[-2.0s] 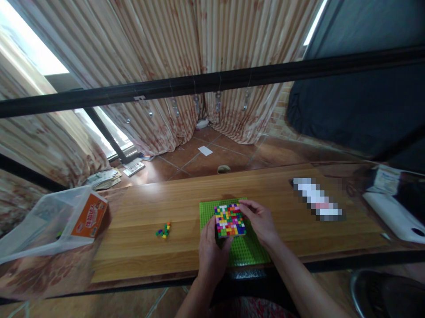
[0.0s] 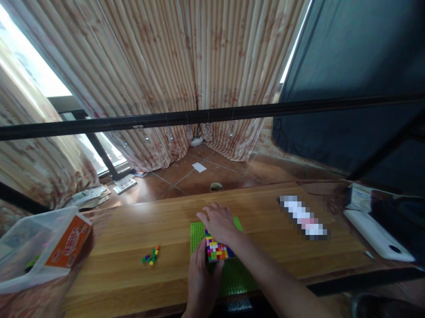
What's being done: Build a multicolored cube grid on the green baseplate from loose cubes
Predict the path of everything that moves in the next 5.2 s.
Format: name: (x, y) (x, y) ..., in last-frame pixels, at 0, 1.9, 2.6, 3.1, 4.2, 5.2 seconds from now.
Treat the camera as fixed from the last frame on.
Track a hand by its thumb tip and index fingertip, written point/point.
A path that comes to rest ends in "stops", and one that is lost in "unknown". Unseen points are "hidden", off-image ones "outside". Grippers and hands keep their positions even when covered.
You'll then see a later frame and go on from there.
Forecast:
small red cube: (158, 247) hidden (220, 300) (240, 250) (217, 234) hidden
small green cube: hidden (188, 261) (195, 262) (200, 263) (198, 257) hidden
left hand: (216, 260)/(206, 240) (196, 272)/(198, 262) (218, 292)/(220, 317) (204, 268)/(201, 263) (200, 262)/(200, 254) (213, 237)/(217, 234)
right hand: (200, 214)/(204, 216) (189, 261)/(184, 264) (223, 301)/(224, 311) (241, 254)/(237, 252) (217, 235)/(218, 233) (227, 230)/(225, 223)

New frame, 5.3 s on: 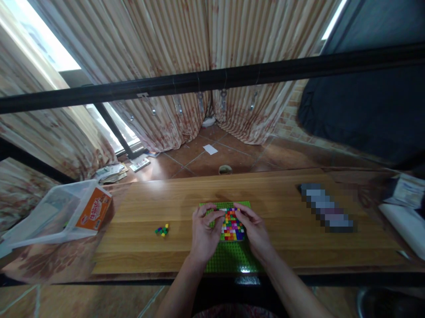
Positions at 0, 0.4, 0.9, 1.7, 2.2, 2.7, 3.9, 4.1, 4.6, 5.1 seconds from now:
small yellow cube: (163, 235) (163, 235) (163, 235) (172, 238) (179, 240) (217, 238) hidden hidden hidden hidden
left hand: (221, 218)/(226, 215) (221, 217)/(225, 211) (221, 218)/(224, 210) (162, 242)/(162, 240) (181, 242)/(182, 243) (219, 241)/(221, 246) (217, 228)/(221, 218) (217, 228)/(221, 218) (199, 234)/(202, 223) (166, 231)/(165, 228)
right hand: (237, 212)/(235, 205) (227, 212)/(231, 200) (225, 213)/(226, 201) (236, 212)/(239, 203) (236, 228)/(234, 220) (222, 244)/(216, 244) (222, 211)/(222, 206) (222, 212)/(222, 208) (222, 213)/(222, 210) (235, 213)/(235, 209)

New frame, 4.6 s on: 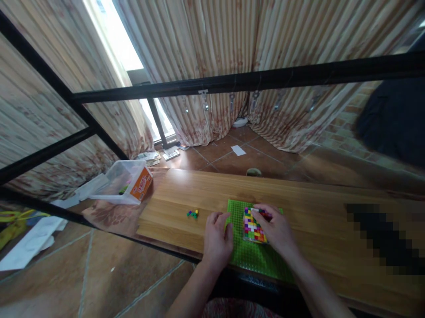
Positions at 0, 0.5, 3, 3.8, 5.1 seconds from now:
left hand: (229, 224)/(232, 216) (197, 215)/(195, 212) (240, 223)/(240, 217) (254, 210)/(259, 206) (203, 213)/(202, 211)
right hand: (254, 211)/(253, 208) (268, 214)/(267, 210) (261, 214)/(258, 212) (260, 215)/(259, 207) (268, 210)/(260, 205)

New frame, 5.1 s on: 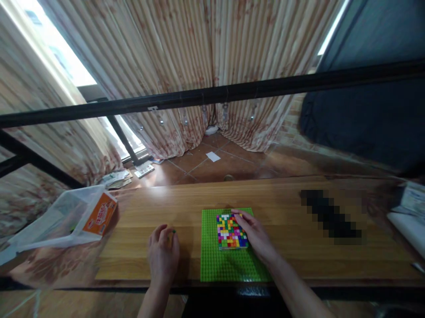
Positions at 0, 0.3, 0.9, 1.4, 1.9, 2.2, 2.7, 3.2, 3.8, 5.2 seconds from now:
small dark blue cube: hidden (165, 232) (165, 232) (165, 232) (165, 232) (165, 232) (165, 232) (165, 232) (165, 232) (172, 225)
small green cube: hidden (208, 227) (221, 221) hidden hidden hidden hidden hidden hidden hidden
left hand: (176, 233)/(176, 230) (209, 230)/(210, 227) (220, 224)/(225, 225) (223, 223)/(223, 222) (224, 224)/(218, 220) (224, 225)/(218, 224) (223, 217)/(221, 217) (223, 219)/(223, 216) (165, 239)/(163, 234) (172, 228)/(172, 226)

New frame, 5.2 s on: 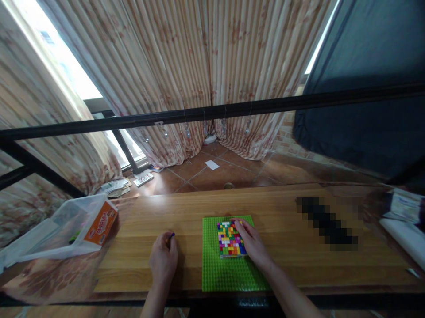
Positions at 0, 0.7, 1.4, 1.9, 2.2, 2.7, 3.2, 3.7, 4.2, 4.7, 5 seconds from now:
small dark blue cube: (173, 234) (201, 245) (232, 262) (248, 235) (242, 229) hidden hidden hidden hidden hidden hidden
left hand: (173, 237)/(173, 235) (200, 248)/(200, 243) (228, 266)/(229, 265) (202, 249)/(204, 248) (201, 251)/(204, 250) (204, 254)/(206, 251) (203, 254)/(206, 252) (203, 255)/(207, 252) (204, 255)/(207, 252) (205, 256)/(206, 252) (214, 265)/(212, 257)
right hand: (237, 222)/(230, 222) (242, 227)/(238, 223) (233, 263)/(229, 264) (251, 240)/(247, 236) (244, 234)/(239, 229) (238, 231)/(232, 232) (237, 232)/(234, 235) (242, 227)/(242, 225) (233, 223)/(232, 221) (235, 223)/(234, 219) (230, 254)/(220, 247)

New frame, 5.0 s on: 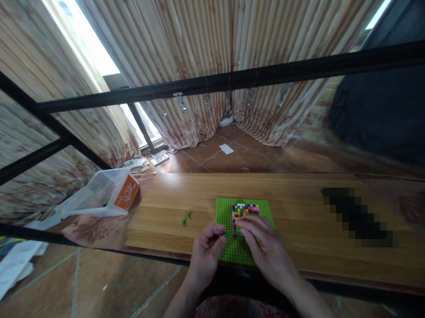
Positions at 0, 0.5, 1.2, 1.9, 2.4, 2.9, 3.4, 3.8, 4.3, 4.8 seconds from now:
left hand: (226, 238)/(225, 231) (240, 251)/(238, 236) (243, 243)/(241, 235) (238, 227)/(231, 213) (240, 227)/(233, 214) (240, 227)/(232, 214) stops
right hand: (244, 230)/(234, 224) (243, 249)/(234, 244) (247, 250)/(243, 251) (255, 211)/(251, 211) (251, 210)/(255, 203) (254, 207)/(253, 202) (252, 207)/(251, 203) (254, 205)/(250, 202) (247, 205)/(246, 202) (236, 203)/(239, 202)

